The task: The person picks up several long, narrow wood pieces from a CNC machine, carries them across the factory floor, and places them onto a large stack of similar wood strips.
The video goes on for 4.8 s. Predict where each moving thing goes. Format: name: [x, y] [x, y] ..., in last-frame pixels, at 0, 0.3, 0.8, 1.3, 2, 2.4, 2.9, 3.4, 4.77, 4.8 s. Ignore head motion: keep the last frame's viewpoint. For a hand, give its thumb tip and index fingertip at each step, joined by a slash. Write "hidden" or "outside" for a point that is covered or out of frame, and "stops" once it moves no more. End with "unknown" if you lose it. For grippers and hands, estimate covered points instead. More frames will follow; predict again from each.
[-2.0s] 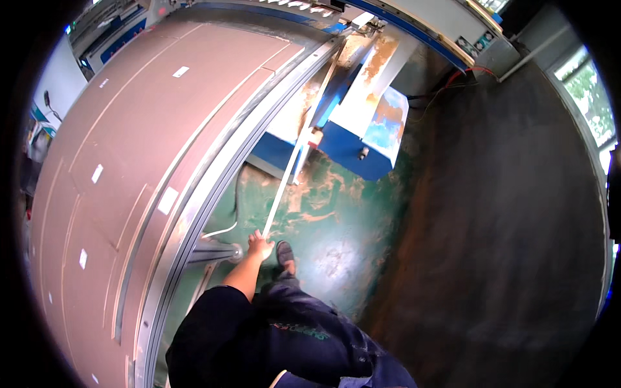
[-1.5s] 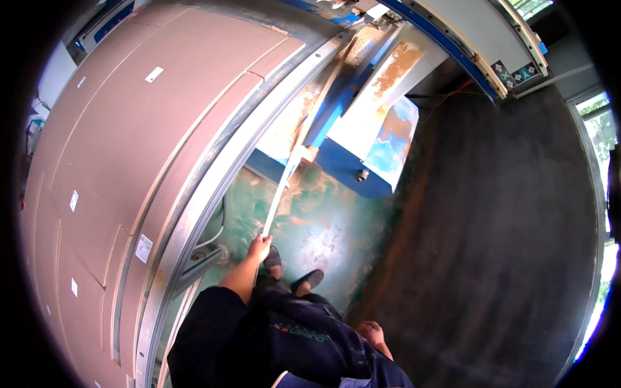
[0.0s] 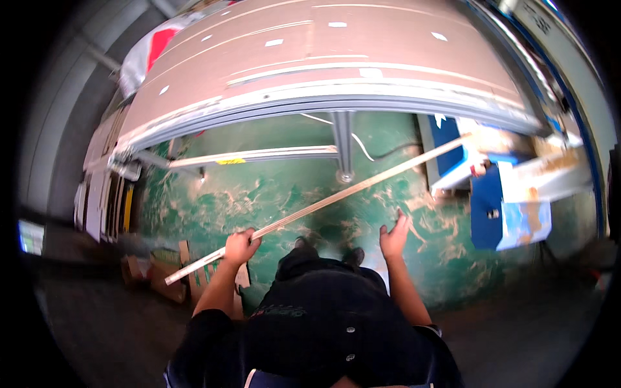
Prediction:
long thin wood strip: [320, 204] [222, 229] [168, 238] [152, 241] [120, 216] [106, 202] [99, 169] [113, 143] [117, 114] [116, 114]
short brown plywood offcut: [296, 62] [296, 62] [296, 62] [296, 62] [296, 62] [296, 62] [296, 62] [296, 62] outside outside
left hand: [258, 239]/[252, 239] [218, 244]/[214, 242] [175, 256]/[175, 256] [169, 265]/[171, 268] [146, 250]/[149, 252] [119, 226]/[122, 228] [100, 183]/[104, 179] [102, 150]/[106, 153] [127, 137]/[127, 143] [127, 136]/[127, 142]
right hand: [385, 229]/[397, 215] [349, 196]/[351, 164] [269, 194]/[271, 191] [225, 194]/[231, 193] [171, 196]/[177, 194] [148, 214]/[151, 213] [132, 199]/[133, 196] [170, 125]/[170, 119] [225, 2]/outside outside

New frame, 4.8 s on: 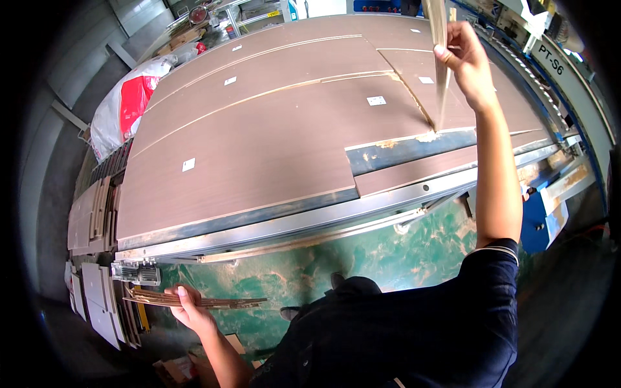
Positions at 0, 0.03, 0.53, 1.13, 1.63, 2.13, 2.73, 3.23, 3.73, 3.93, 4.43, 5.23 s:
long thin wood strip: [202, 303] [202, 302] [194, 304] [203, 258] [232, 240] [235, 275] [200, 308] [200, 316] [200, 320] [202, 314] [198, 301] [200, 303]
short brown plywood offcut: [441, 53] [442, 51] [168, 181] [195, 306] [214, 296] [218, 331] [199, 351] [194, 356] [196, 357] [196, 351] [189, 339] [189, 339]
long narrow brown board with white label: [454, 160] [454, 160] [454, 160] [454, 160] [454, 160] [454, 160] [454, 160] [464, 155] [460, 159] [462, 161] [470, 164] [466, 164]
left hand: [179, 288]/[183, 297] [179, 287]/[183, 296] [180, 288]/[164, 266] [227, 306]/[200, 283] [247, 295]/[231, 276] [233, 327]/[219, 315] [176, 353]/[182, 346] [183, 356]/[175, 346] [176, 360]/[186, 354] [174, 352]/[182, 348] [179, 336]/[175, 329] [182, 336]/[178, 330]
right hand: [432, 48]/[440, 37] [436, 41]/[444, 31] [189, 237]/[184, 181] [213, 328]/[201, 303] [236, 317]/[222, 291] [316, 238]/[318, 217] [394, 180]/[400, 167] [407, 185]/[400, 158] [408, 188]/[411, 169] [414, 183]/[417, 167] [432, 183]/[436, 172] [461, 158]/[480, 167]

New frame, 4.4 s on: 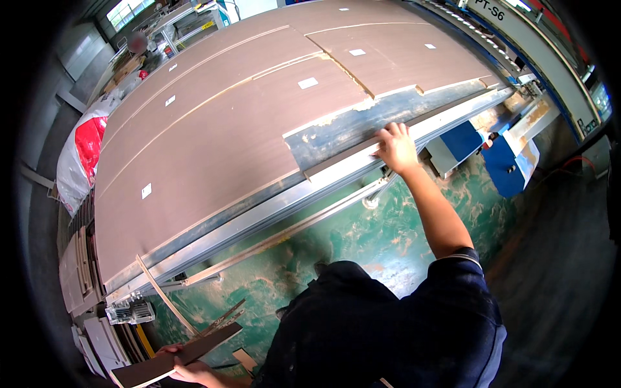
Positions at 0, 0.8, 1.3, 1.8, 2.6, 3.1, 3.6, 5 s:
long thin wood strip: [180, 318] [182, 319] [182, 333] [175, 347] [161, 385] outside outside [58, 261]
short brown plywood offcut: [181, 357] [182, 357] [181, 368] [179, 377] outside outside outside [59, 275]
long narrow brown board with white label: [417, 121] [415, 123] [403, 116] [407, 121] [227, 177] [101, 289] [77, 339] [62, 226]
left hand: [173, 357]/[168, 351] [175, 356]/[170, 351] [183, 365]/[176, 359] [183, 373]/[175, 368] outside outside outside [61, 274]/[60, 271]
right hand: [379, 148]/[380, 136] [405, 117]/[428, 122] [415, 110]/[411, 110] [417, 114]/[409, 107] [231, 160]/[227, 146] [92, 270]/[85, 248] [75, 314]/[66, 296] [77, 247]/[72, 232]

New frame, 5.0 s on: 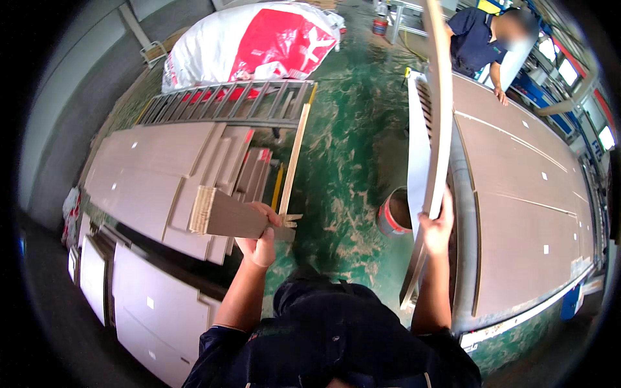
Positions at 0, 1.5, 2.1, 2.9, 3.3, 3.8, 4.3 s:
long thin wood strip: [288, 186] [348, 30] [355, 17] [352, 7] [351, 1] outside outside
short brown plywood offcut: [243, 220] [328, 30] [345, 14] [344, 5] outside outside outside
long narrow brown board with white label: [440, 155] [375, 80] [382, 54] [383, 33] [375, 21] [367, 11] [367, 8]
left hand: [270, 227]/[262, 215] [339, 14]/[338, 12] [351, 2]/[352, 2] outside outside outside outside
right hand: [425, 217]/[441, 184] [379, 100]/[384, 97] [382, 62]/[386, 65] [392, 38]/[393, 37] [380, 23]/[380, 25] [374, 14]/[374, 14] [370, 8]/[372, 10]

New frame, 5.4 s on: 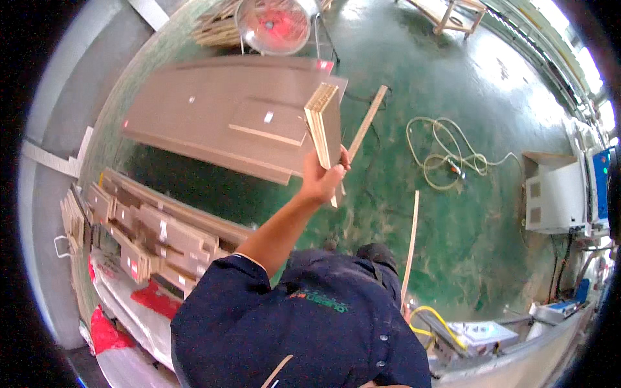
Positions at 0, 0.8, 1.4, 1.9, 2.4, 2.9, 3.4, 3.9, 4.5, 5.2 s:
long thin wood strip: [358, 139] [375, 35] [363, 17] [347, 12] outside outside hidden hidden hidden hidden
short brown plywood offcut: [328, 141] [361, 32] [357, 17] [341, 17] outside [290, 1] hidden hidden hidden hidden
long narrow brown board with white label: [410, 257] [447, 86] [425, 58] [414, 23] [402, 12] [383, 4] [373, 9] [381, 29] [379, 29] [412, 102]
left hand: [338, 169]/[342, 156] [377, 19]/[375, 14] outside/[363, 1] outside outside [348, 38]/[349, 39] [374, 21]/[374, 25] [427, 63]/[428, 64] [409, 51]/[405, 57] [410, 98]/[409, 111]
right hand: [394, 310]/[403, 301] [457, 134]/[459, 123] [437, 83]/[437, 77] [430, 39]/[428, 36] [414, 25]/[413, 21] [407, 14]/[404, 10] [400, 2]/[391, 2] [391, 9]/[385, 12] [393, 15]/[386, 16] [399, 69]/[397, 77]

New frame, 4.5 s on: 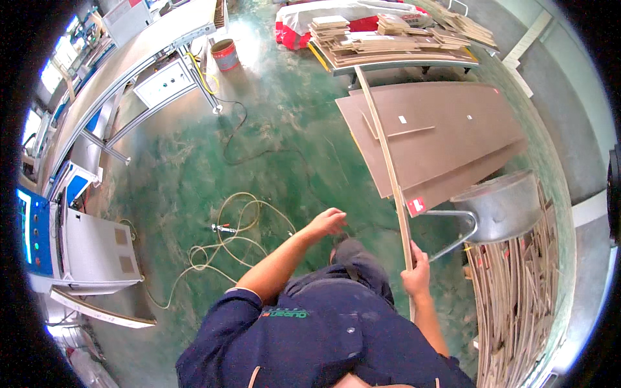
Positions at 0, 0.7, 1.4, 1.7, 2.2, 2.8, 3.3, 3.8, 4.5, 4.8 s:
long narrow brown board with white label: [397, 189] [297, 107] [319, 56] [335, 31] [362, 19] [390, 37] [398, 46] [399, 50] [396, 52] [395, 54]
left hand: [342, 215]/[343, 217] [300, 90]/[296, 92] [310, 30]/[310, 32] [326, 8]/[326, 9] outside [275, 57]/[274, 58] [296, 39]/[295, 41] [295, 33]/[294, 36] [301, 26]/[299, 29] [303, 25]/[300, 28]
right hand: [408, 269]/[413, 243] [329, 118]/[322, 94] [331, 71]/[351, 66] [327, 48]/[341, 50] [332, 25]/[342, 27] [359, 32]/[362, 36] [376, 37]/[380, 42] [373, 44]/[377, 48] [368, 46]/[372, 50] [366, 48]/[371, 53]

